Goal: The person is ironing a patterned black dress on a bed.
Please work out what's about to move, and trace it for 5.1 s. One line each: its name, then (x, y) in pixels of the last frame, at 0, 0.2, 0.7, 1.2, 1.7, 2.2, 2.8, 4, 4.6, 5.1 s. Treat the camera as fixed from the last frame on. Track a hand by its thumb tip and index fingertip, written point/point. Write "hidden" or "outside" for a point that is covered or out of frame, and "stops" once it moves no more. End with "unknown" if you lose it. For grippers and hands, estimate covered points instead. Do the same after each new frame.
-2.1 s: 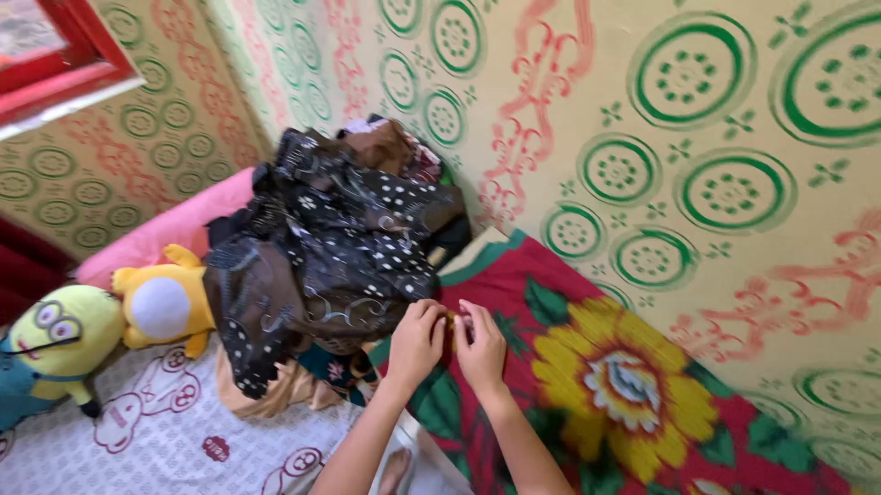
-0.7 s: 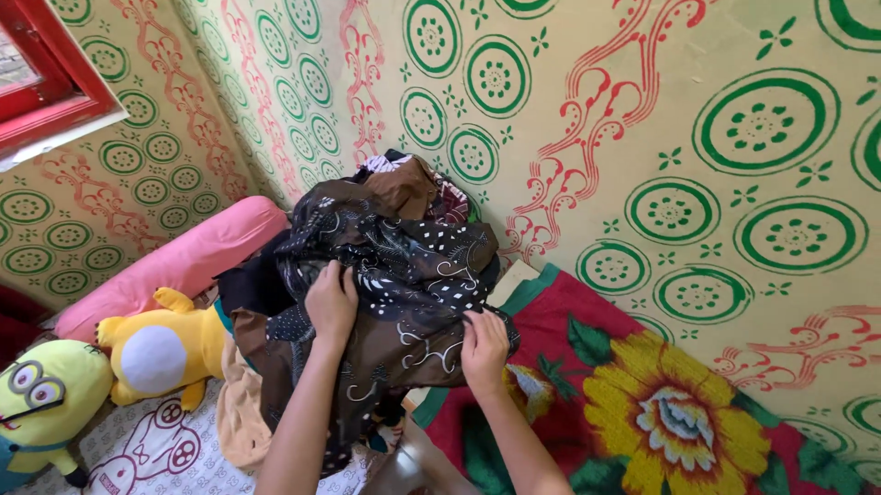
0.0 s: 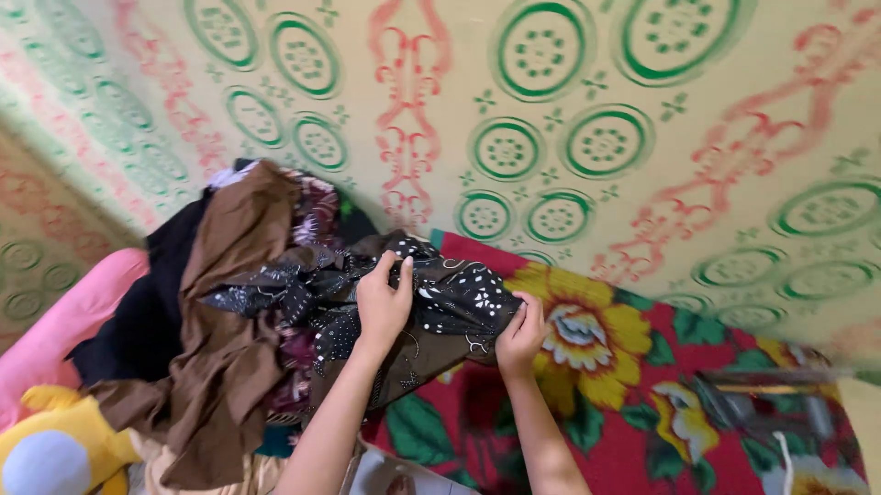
black and brown patterned dress: (406, 313) (484, 317) (619, 367) (611, 384) (581, 389) (627, 362) (613, 344) (576, 401) (585, 401) (614, 417)
left hand: (410, 259)/(400, 260) (500, 267)/(490, 270) (644, 324)/(633, 320) (605, 388)/(597, 344) (531, 329)/(487, 296) (537, 293)/(567, 264) outside/(622, 430) (549, 354)/(542, 316) (574, 357)/(564, 316) (572, 363)/(567, 320)
right hand: (524, 304)/(518, 292) (601, 331)/(595, 318) (786, 424)/(780, 412) (685, 395)/(719, 370) (586, 341)/(620, 309) (731, 352)/(740, 323) (684, 455)/(738, 432) (656, 385)/(656, 353) (719, 481)/(744, 479) (799, 452)/(877, 467)

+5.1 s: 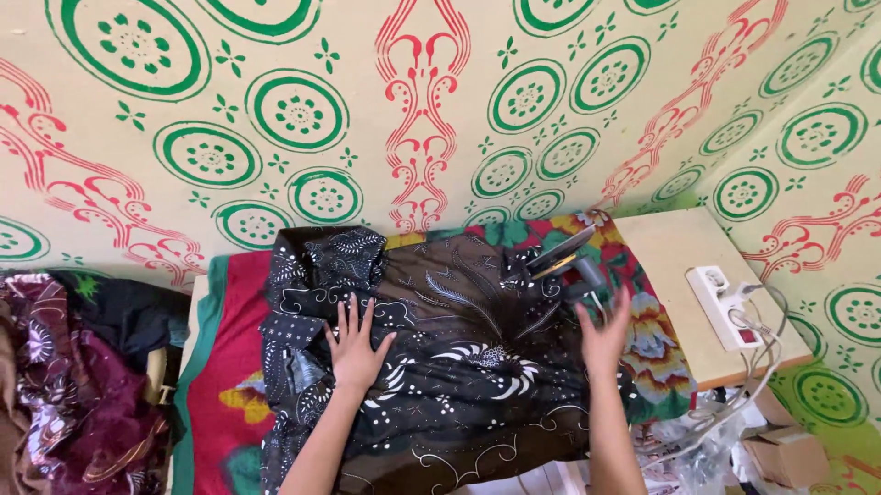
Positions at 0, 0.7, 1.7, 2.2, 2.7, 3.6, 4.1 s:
black and brown patterned dress: (440, 364) (420, 352) (428, 345) (445, 310) (469, 335) (463, 364) (461, 359)
dark grey electric iron: (567, 268) (616, 244) (657, 239) (654, 240) (640, 244) (626, 261) (641, 263)
left hand: (393, 334)/(370, 298) (509, 326)/(486, 278) (561, 275)/(561, 259) (597, 241)/(598, 221) (498, 264)/(498, 236) (370, 274)/(372, 260) (332, 293)/(294, 297)
right hand: (579, 304)/(624, 285) (629, 251)/(636, 243) (662, 250)/(668, 250) (651, 260)/(656, 253) (648, 255)/(653, 253) (647, 266)/(648, 265) (665, 266)/(667, 264)

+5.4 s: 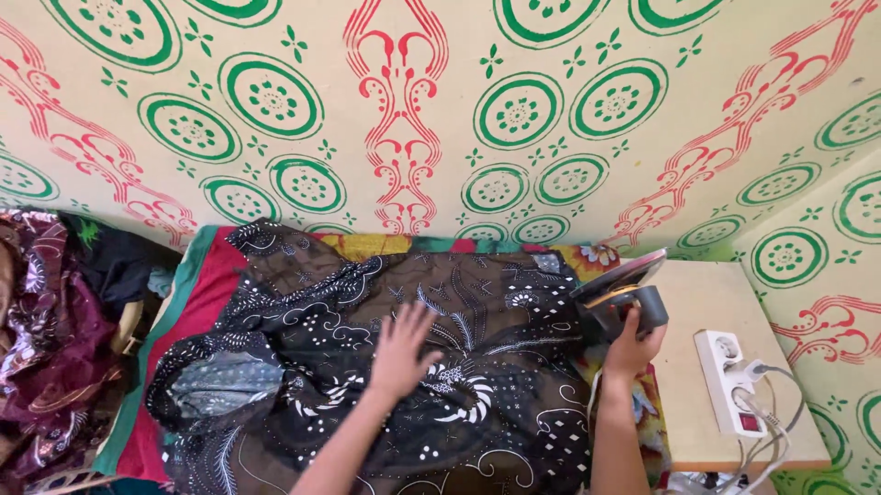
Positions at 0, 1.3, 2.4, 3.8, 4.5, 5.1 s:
black and brown patterned dress: (392, 374) (399, 375) (383, 348) (379, 366) (381, 363) (385, 373)
left hand: (441, 353)/(432, 309) (350, 347)/(330, 305) (324, 271)/(300, 244) (285, 269)/(256, 221) (371, 312)/(352, 274) (429, 490)/(434, 484)
right hand: (637, 307)/(645, 306) (552, 348)/(577, 330) (482, 318)/(501, 293) (499, 281)/(510, 256) (518, 308)/(537, 285) (567, 346)/(587, 342)

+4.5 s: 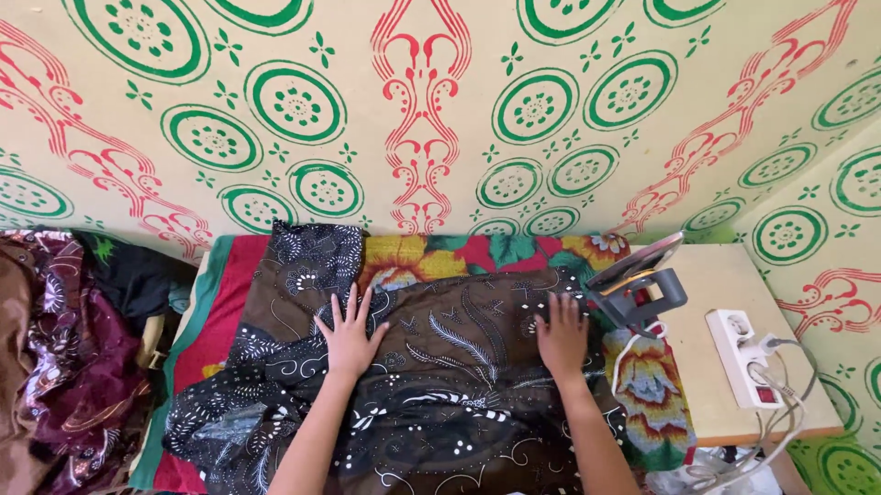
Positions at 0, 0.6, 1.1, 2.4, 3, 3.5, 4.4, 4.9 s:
black and brown patterned dress: (406, 382) (408, 389) (407, 387) (412, 361) stops
dark grey electric iron: (637, 286) (637, 286) (637, 286) (636, 280) (621, 272) (529, 336) (550, 305) (549, 319)
left hand: (389, 325)/(369, 288) outside (390, 307)/(387, 289) (518, 319)/(515, 279) (529, 319)/(528, 284) (434, 325)/(422, 290) (471, 319)/(456, 283) (473, 321)/(457, 284)
right hand: (537, 316)/(555, 292) (587, 353)/(608, 348) (510, 298)/(507, 270) (625, 294)/(689, 295) (645, 266)/(664, 252) (518, 334)/(511, 308) (532, 284)/(547, 254) (534, 313)/(543, 283)

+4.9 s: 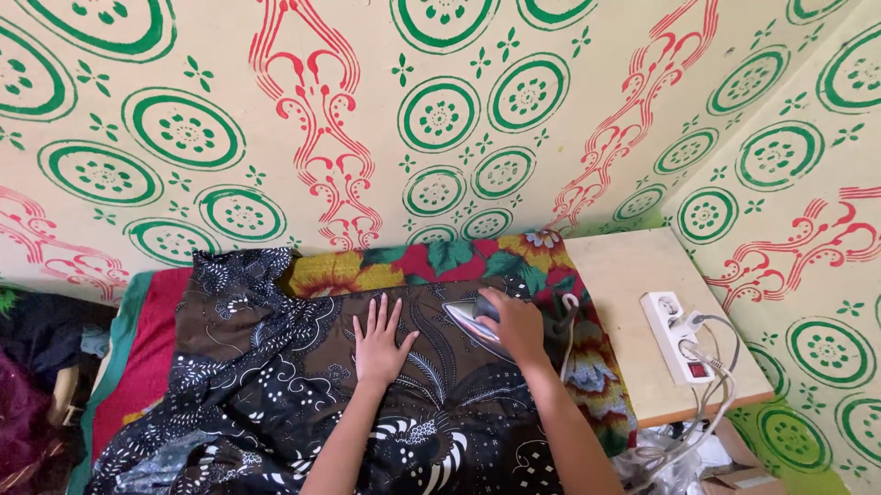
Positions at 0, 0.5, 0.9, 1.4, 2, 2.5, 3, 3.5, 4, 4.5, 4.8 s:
dark grey electric iron: (493, 323) (505, 289) (504, 287) (497, 323) (501, 297) (498, 301) (489, 324) (500, 293) (493, 300) (479, 331) (482, 302)
right hand: (476, 319)/(481, 288) (486, 279)/(501, 255) (486, 271)/(502, 253) (481, 317)/(499, 302) (481, 288)/(501, 270) (481, 294)/(499, 274) (474, 320)/(491, 300) (480, 282)/(500, 264) (475, 295)/(491, 274) (463, 328)/(478, 303) (463, 297)/(480, 276)

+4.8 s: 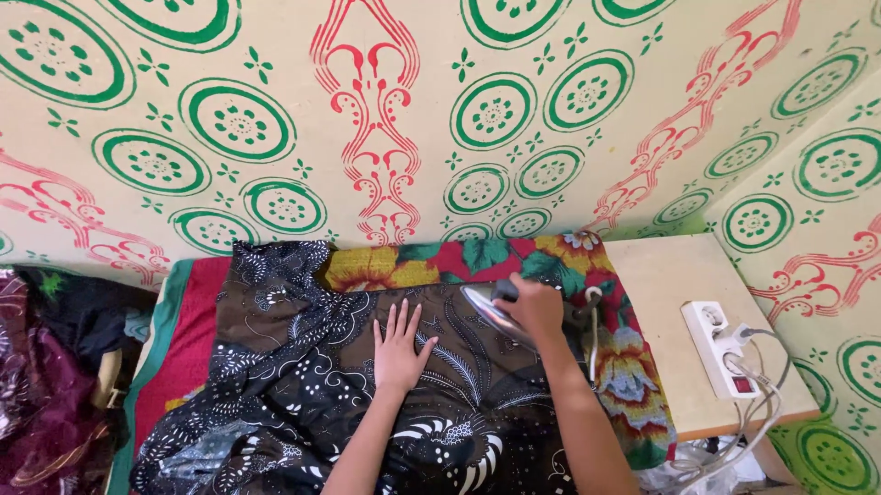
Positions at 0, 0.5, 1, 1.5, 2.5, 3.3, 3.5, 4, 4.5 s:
dark grey electric iron: (511, 308) (514, 296) (493, 344) (489, 330) (468, 356) (453, 306) (451, 319) (444, 371) (437, 314)
left hand: (435, 339)/(417, 303) (432, 338)/(415, 304) (419, 337)/(406, 306) (409, 342)/(394, 310) (383, 342)/(375, 312) (383, 342)/(365, 313) (381, 344)/(362, 315) (364, 354)/(352, 324) (365, 353)/(351, 324)
right hand: (492, 303)/(510, 282) (494, 287)/(514, 267) (473, 346)/(487, 322) (468, 333)/(484, 306) (447, 357)/(462, 334) (428, 307)/(445, 279) (428, 321)/(446, 294) (426, 376)/(440, 349) (416, 311)/(438, 286)

